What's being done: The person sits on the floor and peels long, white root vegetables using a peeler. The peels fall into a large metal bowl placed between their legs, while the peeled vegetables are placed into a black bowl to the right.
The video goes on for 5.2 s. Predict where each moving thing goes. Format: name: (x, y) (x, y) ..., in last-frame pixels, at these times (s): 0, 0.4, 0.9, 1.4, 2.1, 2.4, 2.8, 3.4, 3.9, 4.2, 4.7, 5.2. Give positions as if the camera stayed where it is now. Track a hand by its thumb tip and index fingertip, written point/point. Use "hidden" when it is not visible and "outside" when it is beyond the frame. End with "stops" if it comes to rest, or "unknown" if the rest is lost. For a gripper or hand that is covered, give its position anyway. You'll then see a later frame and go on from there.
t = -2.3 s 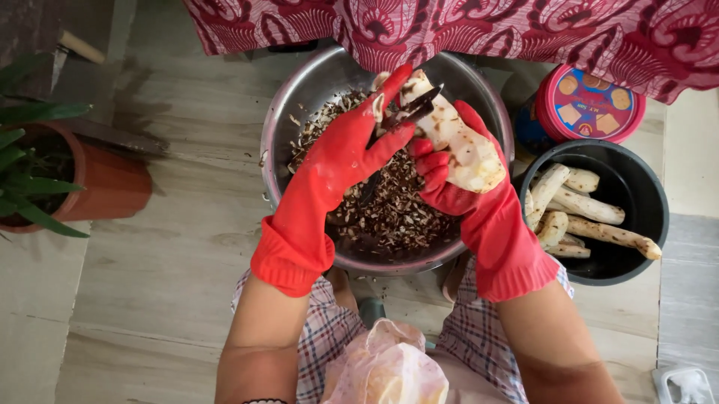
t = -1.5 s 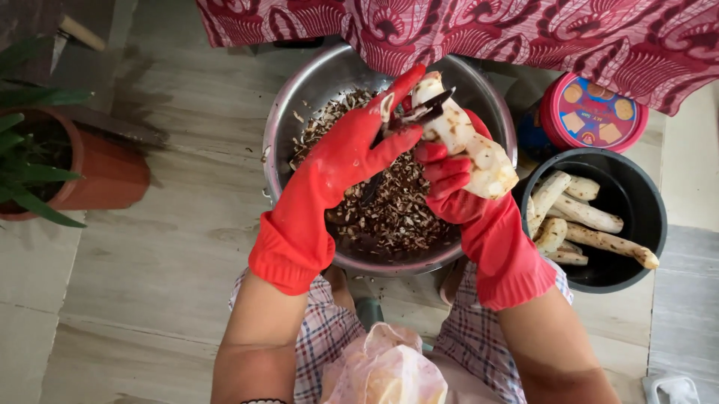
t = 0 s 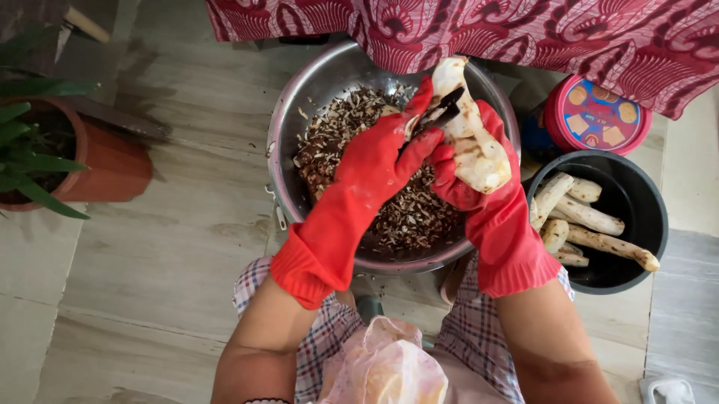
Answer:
thick peeled white root: (467, 128) (447, 138) (444, 140) (460, 117) (453, 118) (464, 118) (459, 114) (468, 115) (460, 120) (457, 120) (449, 128) (453, 123)
straight metal peeler with yellow handle: (433, 116) (417, 113) (423, 111) (427, 150) (444, 130) (447, 160) (454, 144) (438, 108) (441, 158) (445, 139) (437, 131) (422, 102)
left hand: (432, 140)/(430, 96) (427, 135)/(419, 65) (427, 136)/(414, 74) (425, 116)/(442, 139) (452, 150)/(427, 115) (449, 178)/(439, 122) (457, 166)/(436, 121) (433, 119)/(435, 111) (426, 137)/(435, 124) (443, 161)/(425, 97) (437, 153)/(420, 94) (429, 109)/(429, 100)
right hand: (480, 111)/(467, 126) (466, 126)/(440, 116) (461, 115)/(423, 128) (488, 99)/(453, 98) (478, 105)/(456, 115) (487, 90)/(449, 107) (479, 86)/(446, 104) (494, 100)/(462, 88) (466, 128)/(468, 96) (480, 109)/(461, 100) (470, 117)/(452, 103) (480, 101)/(453, 113)

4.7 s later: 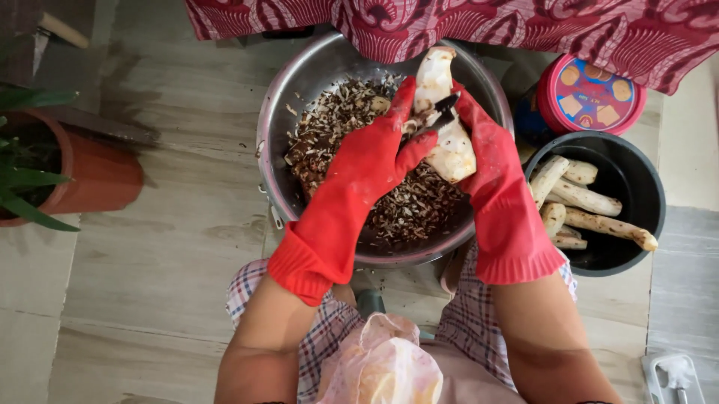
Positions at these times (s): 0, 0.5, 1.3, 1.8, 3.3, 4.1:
thick peeled white root: (442, 114) (446, 110) (450, 101) (473, 108) hidden hidden
straight metal peeler with yellow handle: (429, 119) (411, 90) (444, 150) (458, 158) (355, 88) (311, 107)
left hand: (430, 142)/(410, 81) (418, 96)/(420, 87) (432, 176)/(435, 113) (455, 183)/(448, 111) (361, 95)/(359, 73) (315, 140)/(293, 91)
right hand: (463, 103)/(444, 88) (473, 85)/(446, 99) (473, 83)/(433, 75) (492, 80)/(467, 77) (617, 120)/(595, 110) (369, 201)/(355, 171)

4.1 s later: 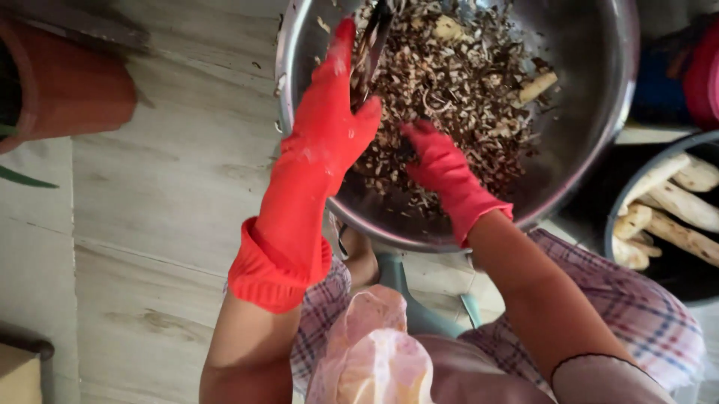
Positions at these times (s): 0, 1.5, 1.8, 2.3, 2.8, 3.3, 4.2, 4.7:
brown unpeeled root: hidden hidden (539, 82) (560, 95) (557, 111) (574, 91) (584, 106) (589, 109)
straight metal peeler with yellow handle: (371, 50) (412, 33) (497, 21) (561, 45) (560, 41) (543, 32) (599, 94) (617, 105)
left hand: (369, 101)/(347, 22) (397, 77)/(401, 24) (457, 76)/outside (582, 143)/outside (574, 121)/outside (558, 87)/outside (585, 176)/(631, 22) (600, 183)/(640, 46)
right hand: (417, 166)/(407, 127) (453, 131)/(453, 116) (589, 42)/(554, 2) (531, 153)/(541, 88) (530, 159)/(556, 78) (539, 119)/(580, 53) (622, 53)/(591, 58) (635, 58)/(615, 52)

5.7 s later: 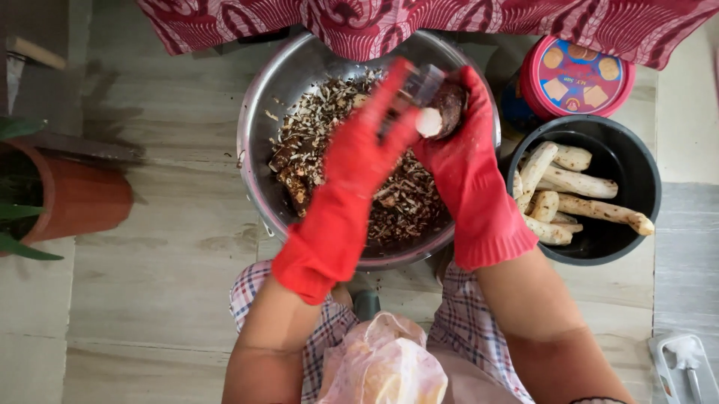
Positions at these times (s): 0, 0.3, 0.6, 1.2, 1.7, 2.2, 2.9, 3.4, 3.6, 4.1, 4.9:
brown unpeeled root: (445, 108) (433, 95) (425, 96) (406, 110) (405, 100) (407, 94) (426, 78) (424, 98) (415, 113) (409, 118) (428, 98)
straight metal peeler with yellow handle: (413, 92) (359, 92) (318, 93) (366, 68) (412, 108) (333, 60) (415, 137) (408, 109) (391, 78) (393, 79) (414, 120)
left hand: (413, 117)/(404, 70) (314, 149)/(312, 104) (315, 108)/(304, 106) (353, 95)/(351, 77) (382, 106)/(383, 119) (343, 106)/(332, 79) (399, 166)/(401, 122) (396, 137)/(389, 97) (388, 107)/(383, 80) (391, 105)/(380, 81) (407, 147)/(389, 97)
right hand: (467, 72)/(448, 75) (449, 77)/(424, 64) (441, 71)/(402, 65) (423, 82)/(401, 88) (421, 84)/(415, 91) (431, 78)/(381, 81) (446, 63)/(410, 66) (440, 74)/(424, 85) (427, 80)/(415, 89) (419, 90)/(411, 96) (447, 73)/(425, 90)

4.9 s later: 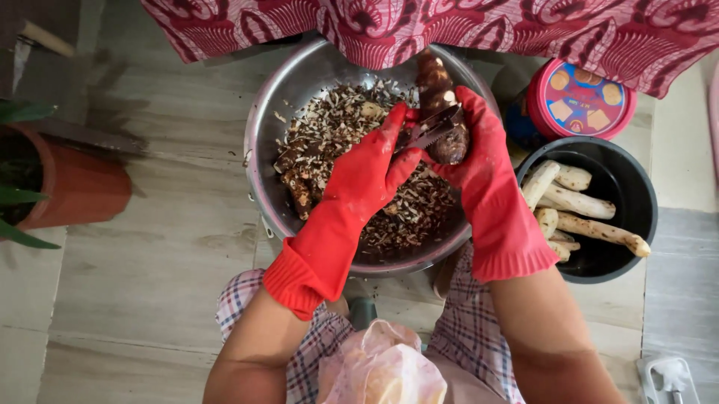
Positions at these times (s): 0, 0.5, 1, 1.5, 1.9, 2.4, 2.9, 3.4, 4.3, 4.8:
brown unpeeled root: (440, 108) (441, 115) (426, 123) (431, 125) (412, 129) (437, 99) (441, 105) (432, 105) (427, 114) (433, 128)
straight metal peeler with yellow handle: (427, 129) (425, 116) (403, 60) (418, 99) (376, 55) (438, 137) (413, 125) (430, 129) (401, 79) (422, 110)
left hand: (418, 155)/(403, 104) (416, 138)/(407, 88) (397, 91)/(396, 68) (410, 132)/(396, 76) (371, 81)/(369, 59) (421, 161)/(417, 107) (413, 138)/(400, 93) (412, 158)/(399, 97) (401, 102)/(396, 76) (409, 141)/(407, 88)
right hand: (462, 85)/(438, 100) (453, 95)/(439, 103) (447, 96)/(411, 109) (452, 98)/(429, 106) (433, 101)/(395, 113) (466, 83)/(446, 83) (460, 82)/(430, 86) (456, 88)/(429, 91) (450, 93)/(423, 90) (449, 105)/(430, 112)

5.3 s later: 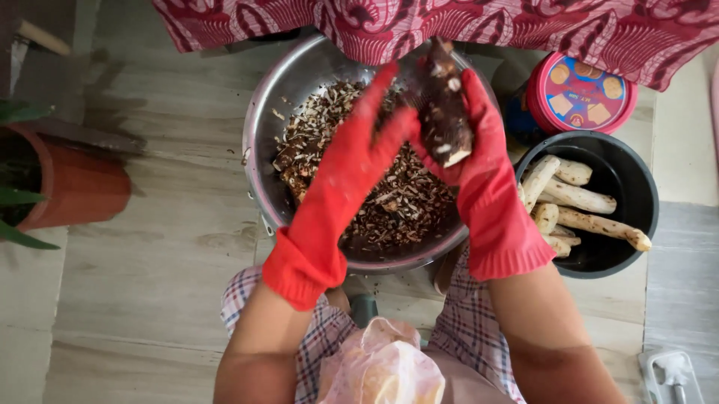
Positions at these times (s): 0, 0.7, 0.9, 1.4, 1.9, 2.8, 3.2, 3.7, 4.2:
brown unpeeled root: (445, 104) (430, 113) (445, 98) (425, 115) (448, 127) (458, 115) (454, 110) (442, 106) (423, 107)
straight metal peeler with yellow handle: (407, 95) (424, 80) (427, 126) (407, 89) (371, 136) (344, 172) (344, 172) hidden hidden
Y-shaped peeler with dark handle: hidden hidden hidden hidden hidden hidden hidden (348, 117) (374, 128)
left hand: (407, 115)/(389, 66) (414, 110)/(410, 73) (425, 143)/(414, 90) (399, 109)/(390, 72) (351, 196)/(349, 192) (384, 177)/(374, 187) (377, 182)/(367, 182) (365, 128)/(348, 117) (383, 140)/(383, 115)
right hand: (469, 72)/(426, 80) (447, 90)/(429, 92) (461, 81)/(436, 73) (444, 90)/(424, 91) (460, 103)/(445, 101) (467, 101)/(450, 105) (461, 89)/(451, 96) (448, 96)/(436, 98) (440, 94)/(420, 94)

